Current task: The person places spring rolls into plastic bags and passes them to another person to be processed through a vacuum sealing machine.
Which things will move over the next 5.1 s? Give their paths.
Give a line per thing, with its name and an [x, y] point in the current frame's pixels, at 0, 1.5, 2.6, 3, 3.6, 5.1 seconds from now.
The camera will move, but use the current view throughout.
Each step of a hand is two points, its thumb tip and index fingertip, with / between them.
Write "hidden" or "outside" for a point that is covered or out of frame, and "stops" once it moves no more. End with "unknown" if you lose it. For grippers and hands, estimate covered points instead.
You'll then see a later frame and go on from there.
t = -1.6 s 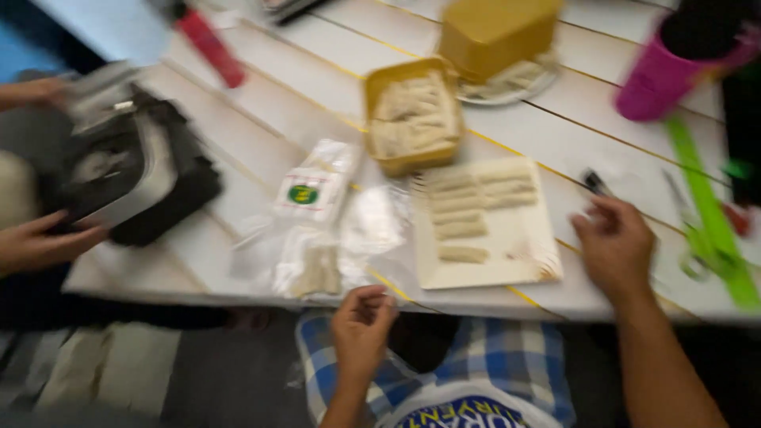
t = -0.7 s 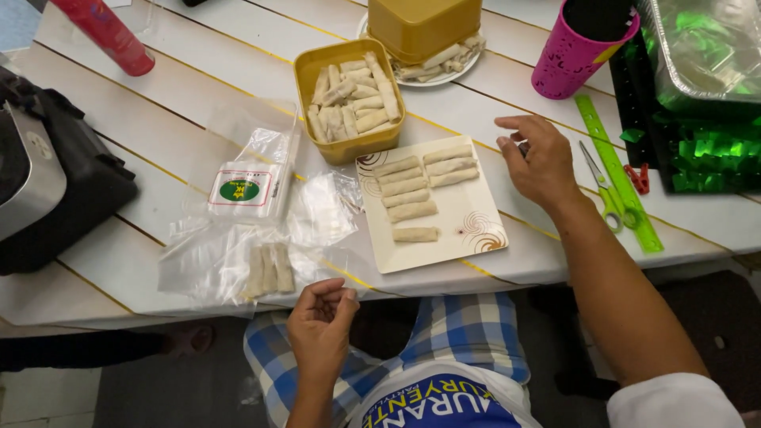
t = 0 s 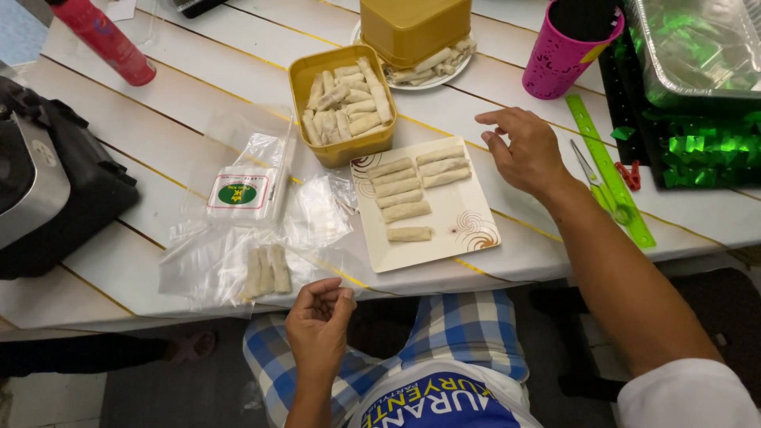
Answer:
pale uncooked spring roll: [446, 177] [446, 177] [446, 177] [445, 178] [443, 184] [439, 195]
right hand: [487, 135]/[478, 120] [460, 174]/[466, 136] [476, 131]/[472, 115] [459, 183]/[456, 166] [450, 188]/[463, 184] [442, 201]/[447, 192]

